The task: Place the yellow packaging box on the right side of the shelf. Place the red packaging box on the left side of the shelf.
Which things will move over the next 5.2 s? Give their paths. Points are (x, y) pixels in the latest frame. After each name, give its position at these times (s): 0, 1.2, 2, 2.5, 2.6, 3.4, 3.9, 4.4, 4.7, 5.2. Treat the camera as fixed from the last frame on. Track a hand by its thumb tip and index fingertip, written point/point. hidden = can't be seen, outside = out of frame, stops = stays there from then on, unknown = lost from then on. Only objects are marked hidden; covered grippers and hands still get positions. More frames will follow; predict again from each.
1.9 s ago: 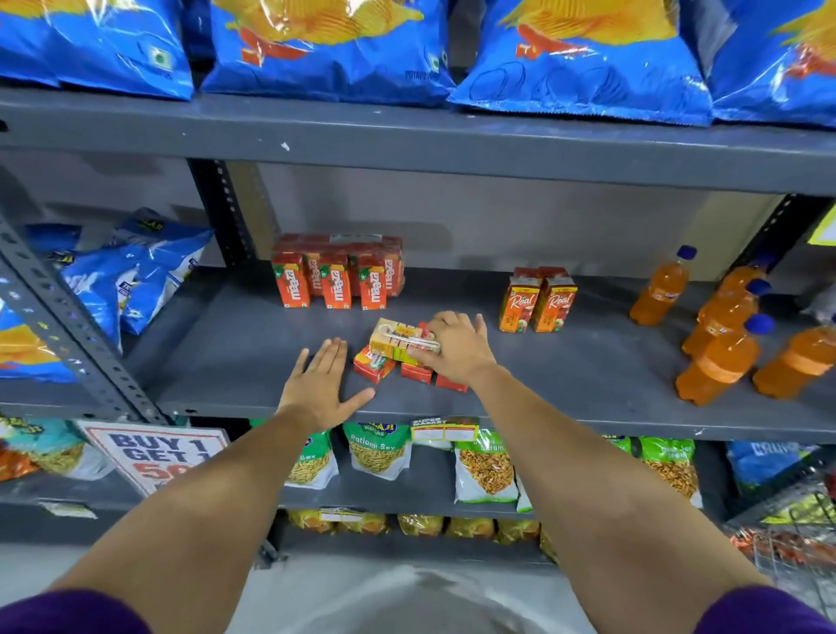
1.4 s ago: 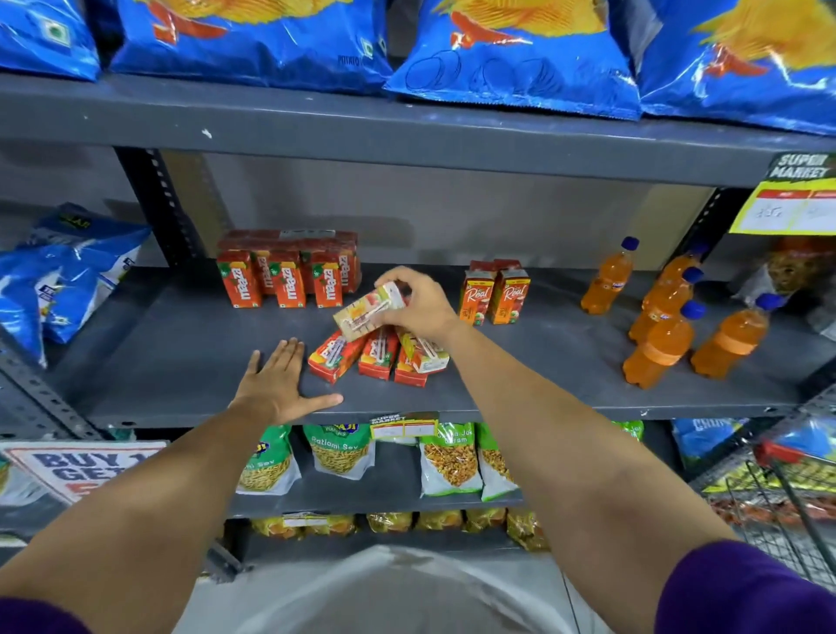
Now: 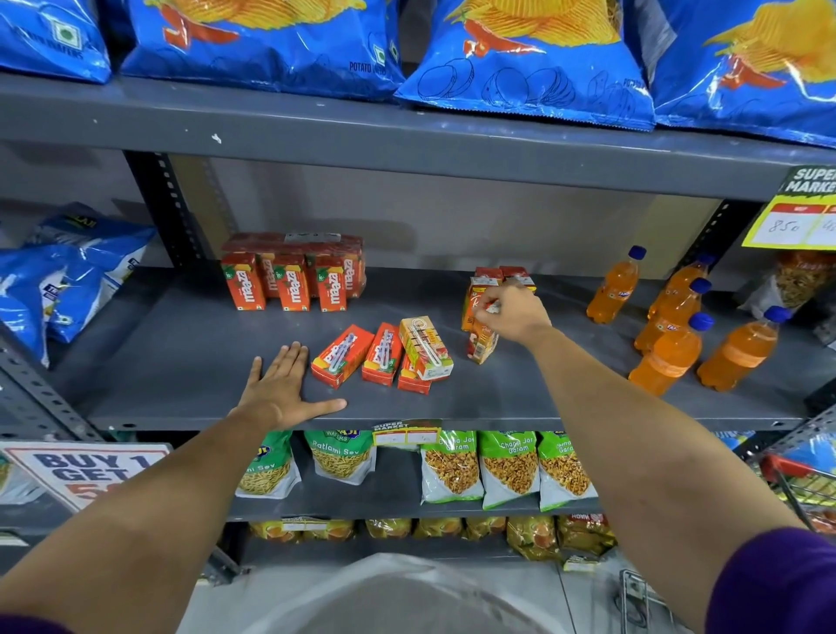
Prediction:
yellow Real juice carton: (426, 348) (430, 351) (530, 330) (525, 328) (522, 329) (531, 329) stops
left hand: (343, 400)/(305, 344) (343, 401)/(303, 345) (343, 400)/(303, 343) (343, 399)/(303, 344) (343, 399)/(303, 343) (343, 400)/(303, 343) (344, 400)/(304, 343) (343, 399)/(304, 342) (334, 401)/(296, 345) (248, 408)/(204, 351)
right hand: (476, 311)/(481, 303) (431, 360)/(442, 364) (526, 327)/(534, 304) (518, 296)/(522, 298) (516, 299)/(521, 300) (537, 322)/(534, 297) (531, 325)/(527, 298) (533, 325)/(536, 298) (490, 289)/(490, 270) (348, 373)/(326, 340)

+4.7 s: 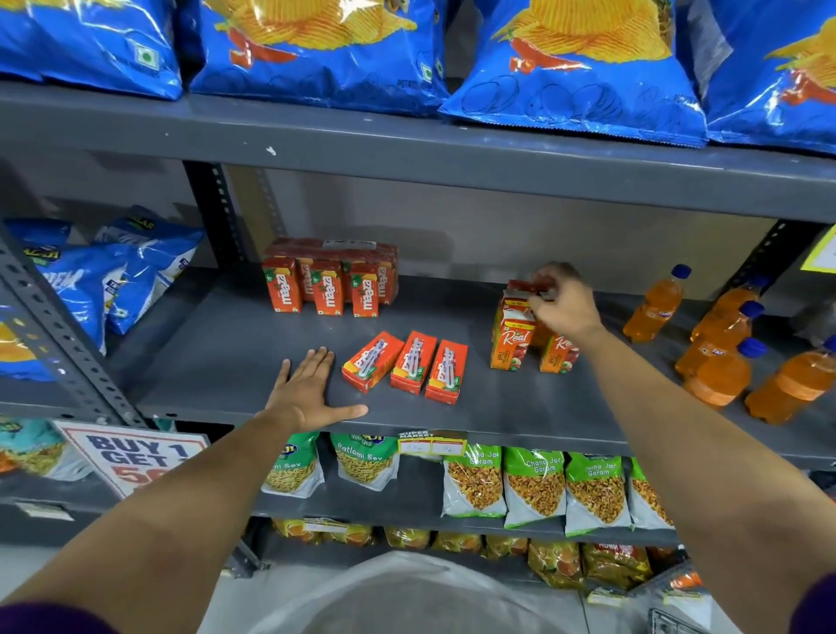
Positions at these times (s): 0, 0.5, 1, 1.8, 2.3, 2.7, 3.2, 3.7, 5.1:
red Maaza juice carton: (372, 361) (367, 364) (311, 331) (268, 310) (271, 307) stops
red Maaza juice carton: (413, 362) (413, 362) (413, 362) (413, 362) (411, 362) (410, 363) (408, 363) (377, 354) (311, 311)
left hand: (362, 405)/(327, 348) (279, 406)/(242, 348) (253, 393)/(232, 331) (250, 391)/(231, 327) (249, 391)/(232, 327) (252, 394)/(243, 332) (289, 387)/(285, 345) (283, 386)/(282, 347) (272, 385)/(275, 346)
right hand: (522, 302)/(523, 283) (376, 379)/(357, 344) (290, 326)/(312, 297) (229, 282)/(258, 287) (261, 302)/(264, 279) (277, 302)/(268, 274) (418, 367)/(384, 355) (353, 364)/(369, 345) (307, 302)/(302, 291)

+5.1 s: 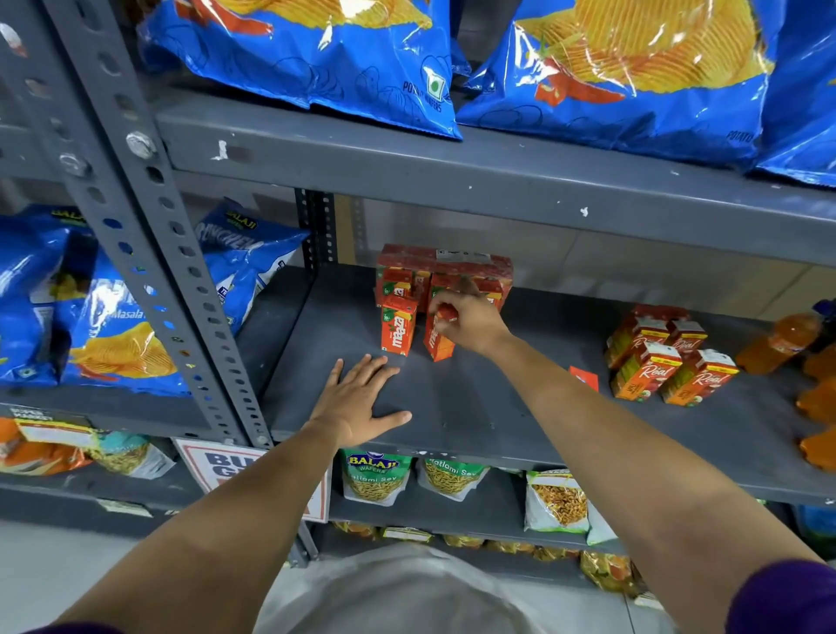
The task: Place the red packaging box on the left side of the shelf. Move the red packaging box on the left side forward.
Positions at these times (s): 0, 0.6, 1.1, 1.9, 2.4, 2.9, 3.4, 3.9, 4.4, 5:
red Maaza juice carton: (397, 325) (397, 325) (397, 325) (397, 325) (397, 325) (397, 325) (397, 325) (411, 328) (409, 349) (409, 391)
red Maaza juice carton: (440, 332) (443, 331) (443, 331) (443, 331) (443, 331) (443, 331) (443, 331) (441, 331) (442, 351) (446, 395)
red Maaza juice carton: (583, 383) (583, 383) (598, 416) (512, 342) (500, 345) (495, 337) (495, 336) (480, 333) (483, 354) (494, 403)
left hand: (407, 411)/(395, 365) (411, 411)/(400, 367) (438, 410)/(437, 380) (439, 407)/(438, 380) (439, 409)/(437, 382) (439, 409)/(438, 380) (408, 354)/(385, 359) (417, 350)/(400, 332) (427, 378)/(418, 362) (431, 426)/(420, 402)
right hand: (441, 324)/(433, 311) (484, 330)/(462, 301) (604, 415)/(560, 395) (471, 336)/(508, 319) (471, 324)/(483, 320) (488, 337)/(491, 309) (491, 344)/(505, 313) (460, 350)/(467, 325) (453, 379)/(454, 350) (452, 426)/(460, 398)

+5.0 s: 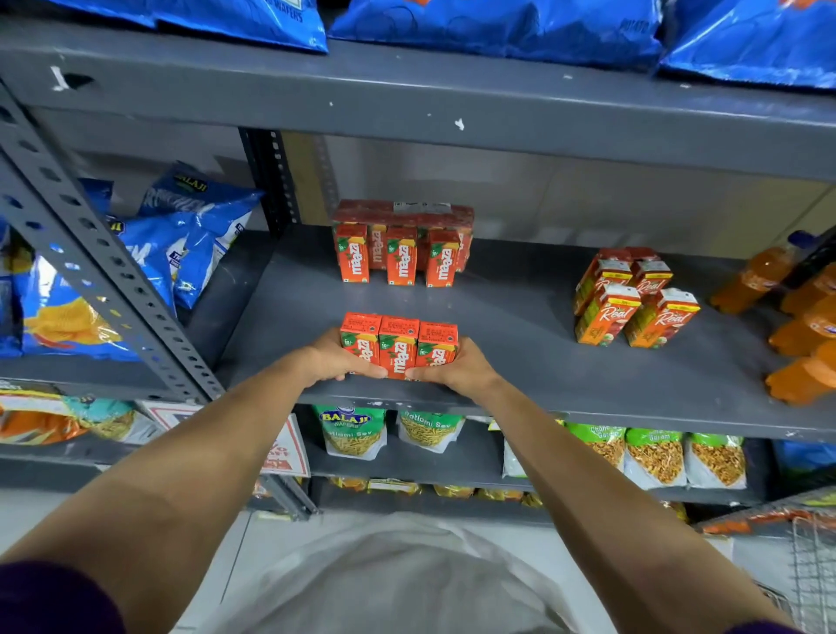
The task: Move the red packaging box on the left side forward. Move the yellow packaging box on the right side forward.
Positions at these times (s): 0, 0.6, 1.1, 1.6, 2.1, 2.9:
yellow Real juice carton: (662, 318) (662, 318) (662, 318) (662, 318) (662, 318) (642, 327)
red Maaza juice carton: (359, 344) (362, 364) stops
red Maaza juice carton: (397, 346) (402, 366) stops
red Maaza juice carton: (436, 349) (443, 367) stops
left hand: (385, 377)/(375, 356) (390, 394)/(380, 374) (391, 400)/(380, 378) (368, 432)/(343, 421) (566, 401)/(552, 391) (618, 346)/(593, 326)
right hand: (405, 376)/(416, 350) (409, 392)/(421, 365) (409, 395)/(422, 368) (458, 413)/(474, 374) (619, 388)/(618, 395) (645, 348)/(642, 337)

